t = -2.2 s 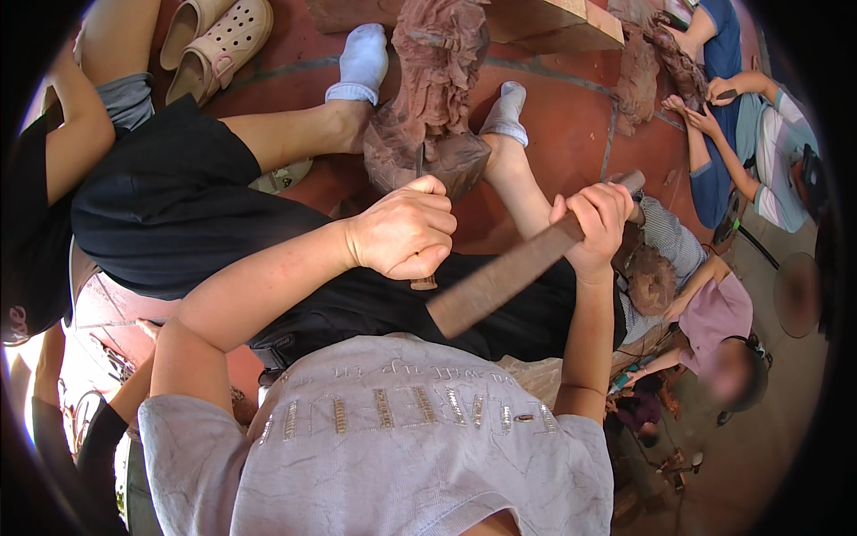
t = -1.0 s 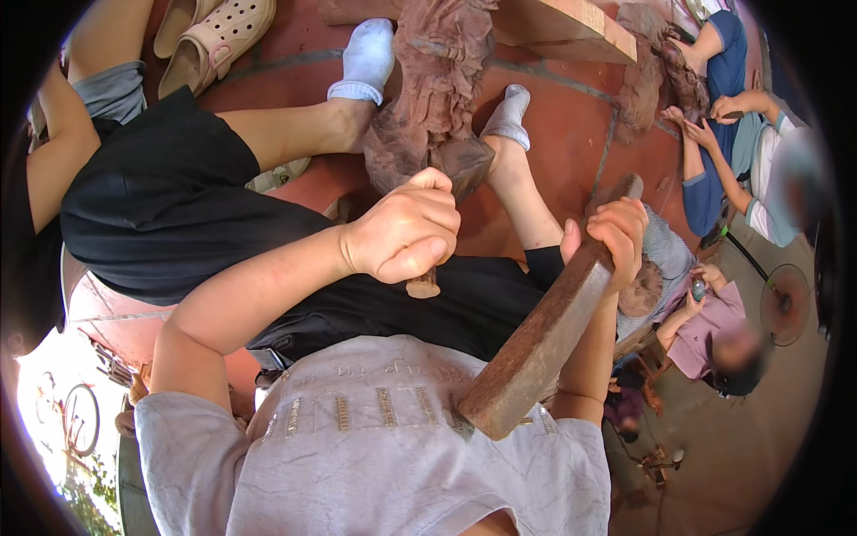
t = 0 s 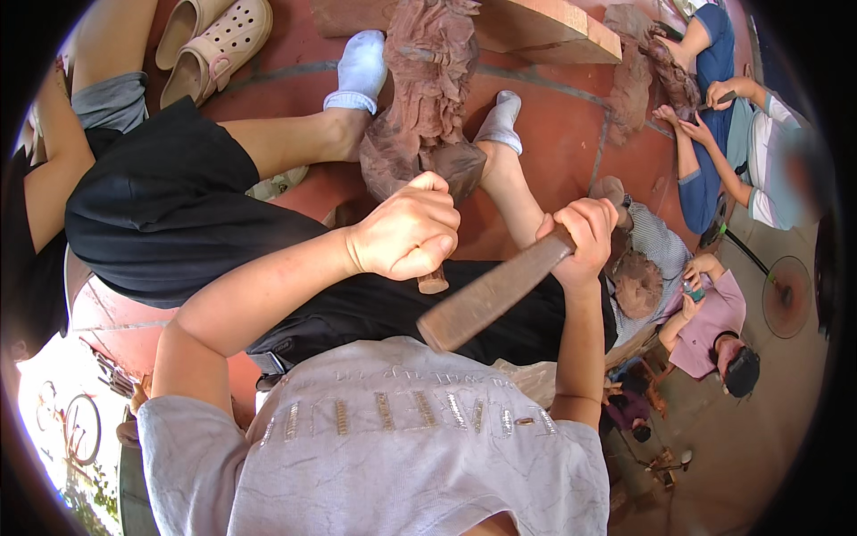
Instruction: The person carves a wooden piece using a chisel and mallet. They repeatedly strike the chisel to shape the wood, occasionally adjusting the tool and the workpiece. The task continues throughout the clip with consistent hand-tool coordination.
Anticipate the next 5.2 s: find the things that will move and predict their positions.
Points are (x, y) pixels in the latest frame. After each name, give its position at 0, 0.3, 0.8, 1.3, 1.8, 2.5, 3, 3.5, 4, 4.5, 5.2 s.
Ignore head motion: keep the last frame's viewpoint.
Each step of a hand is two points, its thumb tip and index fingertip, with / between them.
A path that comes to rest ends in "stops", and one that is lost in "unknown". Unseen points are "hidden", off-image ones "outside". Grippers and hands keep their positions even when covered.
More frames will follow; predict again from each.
wooden mallet: (516, 275) (513, 273) (531, 292) (513, 288) (523, 294) (535, 310) (514, 279) (513, 273) (521, 289) (509, 274) (505, 274)
wood-handled chisel: (428, 225) (413, 235) (439, 242) (425, 223) (432, 223) (435, 225) (432, 225) (434, 222) (442, 236) (440, 226) (446, 226)
left hand: (447, 247)/(426, 254) (442, 278)/(421, 272) (473, 268)/(442, 265) (445, 238)/(419, 253) (453, 242)/(428, 248) (459, 242)/(431, 252) (455, 242)/(432, 249) (456, 236)/(435, 246) (473, 256)/(442, 261) (465, 240)/(437, 253) (475, 234)/(445, 242)

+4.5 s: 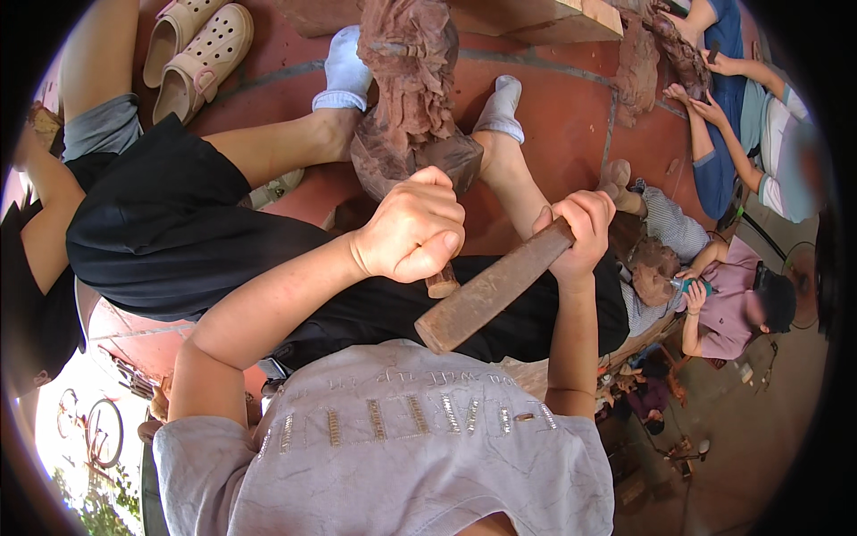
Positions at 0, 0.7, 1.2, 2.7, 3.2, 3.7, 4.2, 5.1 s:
wooden mallet: (512, 272) (508, 271) (543, 291) (525, 292) (539, 302) (539, 297) (537, 293) (565, 296)
wood-handled chisel: (431, 228) (437, 227) (445, 244) (453, 233) (459, 224) (469, 211) (484, 207) (486, 263)
left hand: (457, 242)/(431, 255) (468, 235)/(438, 244) (491, 318)/(499, 287) (476, 293)/(457, 281) (496, 259)/(460, 254) (518, 246)/(477, 240) (533, 230)/(492, 232) (523, 322)/(515, 298)
right hand: (544, 208)/(559, 209) (534, 215)/(549, 211) (546, 210)/(566, 210) (546, 225)/(562, 222) (549, 221)/(567, 219) (548, 218)/(567, 216) (549, 215)/(567, 214) (557, 214)/(578, 208)

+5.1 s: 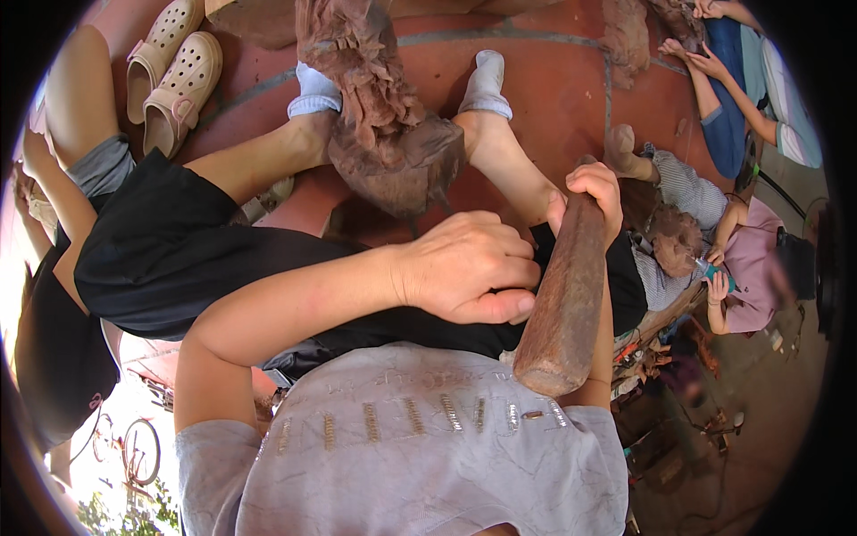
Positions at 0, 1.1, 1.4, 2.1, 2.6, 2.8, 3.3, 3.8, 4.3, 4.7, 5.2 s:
wooden mallet: (570, 279) (565, 284) (555, 281) (549, 264) (582, 278) (544, 272) (521, 246) (569, 275) (551, 273) (517, 237) (573, 240)
wood-handled chisel: (475, 252) (454, 242) (450, 239) (449, 252) (435, 237) (431, 238) (415, 227) (435, 254) (426, 239) (411, 235) (462, 229)
left hand: (520, 312)/(512, 287) (500, 264)/(468, 254) (492, 235)/(467, 249) (496, 270)/(470, 269) (481, 235)/(456, 250) (479, 236)/(448, 251) (462, 224)/(440, 238) (485, 264)/(459, 266) (469, 230)/(440, 254) (462, 239)/(438, 238) (512, 274)/(504, 250)

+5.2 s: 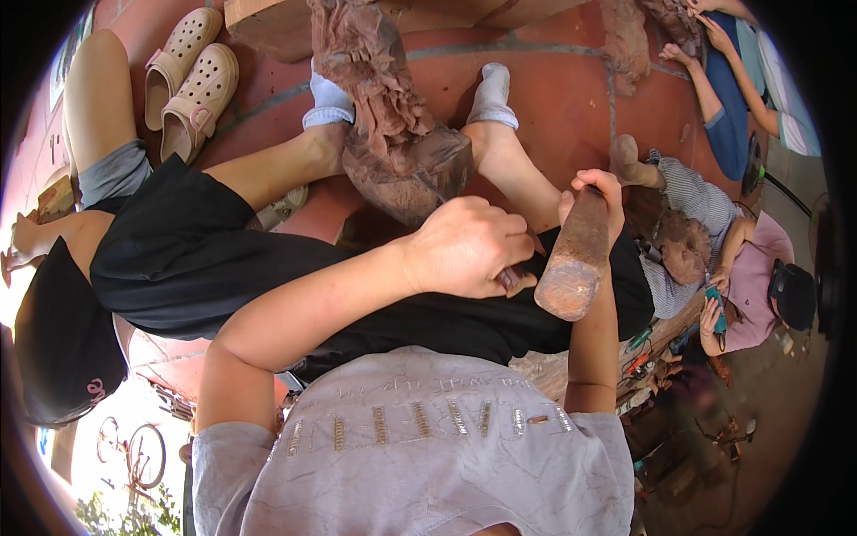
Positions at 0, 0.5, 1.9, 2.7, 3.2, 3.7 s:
wooden mallet: (580, 245) (630, 280) (571, 234) (593, 221) (572, 222) (596, 201)
wood-handled chisel: (471, 234) (478, 233) (261, 49) (286, 4) (291, 3) outside
left hand: (520, 277)/(512, 254) (527, 244)/(497, 242) outside outside outside outside
right hand: (558, 193)/(581, 173) (578, 202)/(603, 194) (576, 194)/(595, 175) (600, 192)/(636, 179) (616, 199)/(643, 193) (615, 188)/(642, 185)

